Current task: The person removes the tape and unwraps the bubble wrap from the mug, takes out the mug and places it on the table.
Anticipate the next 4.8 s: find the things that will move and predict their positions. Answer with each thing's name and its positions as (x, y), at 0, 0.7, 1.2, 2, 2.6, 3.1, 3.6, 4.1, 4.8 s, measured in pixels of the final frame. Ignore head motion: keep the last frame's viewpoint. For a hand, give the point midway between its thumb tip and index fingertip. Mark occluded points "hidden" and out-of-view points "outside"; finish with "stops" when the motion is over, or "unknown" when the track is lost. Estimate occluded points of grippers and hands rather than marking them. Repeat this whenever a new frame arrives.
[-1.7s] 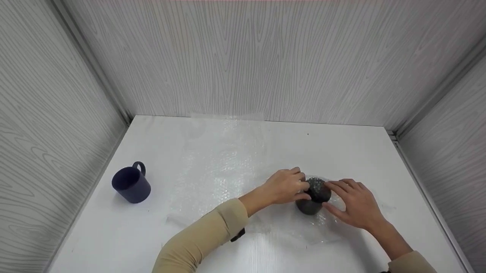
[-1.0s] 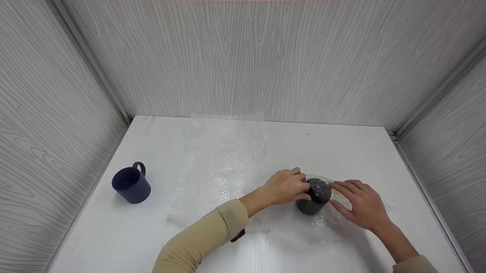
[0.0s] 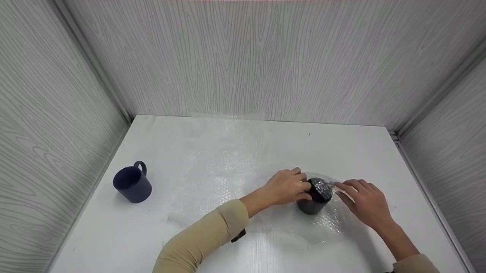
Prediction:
right hand: (334, 185) (339, 176) (340, 171) (339, 162) (338, 159) (336, 157) (333, 155) (332, 155) (336, 153)

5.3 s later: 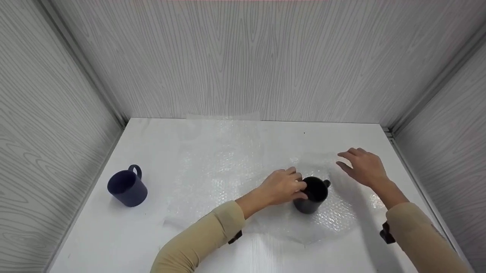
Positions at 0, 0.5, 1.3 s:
right hand: (335, 156) (331, 171) (327, 194)

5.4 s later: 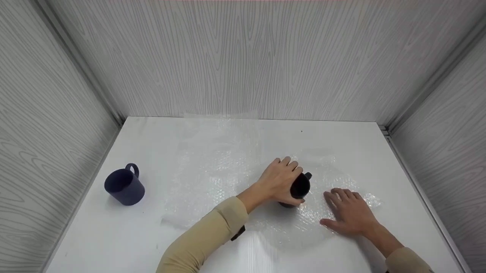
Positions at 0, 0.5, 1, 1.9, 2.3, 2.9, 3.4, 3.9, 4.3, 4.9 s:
black mug: (294, 190) (278, 186) (261, 186) (221, 191) (200, 198) (168, 208) (145, 219) (130, 232) stops
left hand: (297, 182) (281, 179) (263, 177) (222, 182) (201, 189) (167, 198) (144, 209) (129, 221) stops

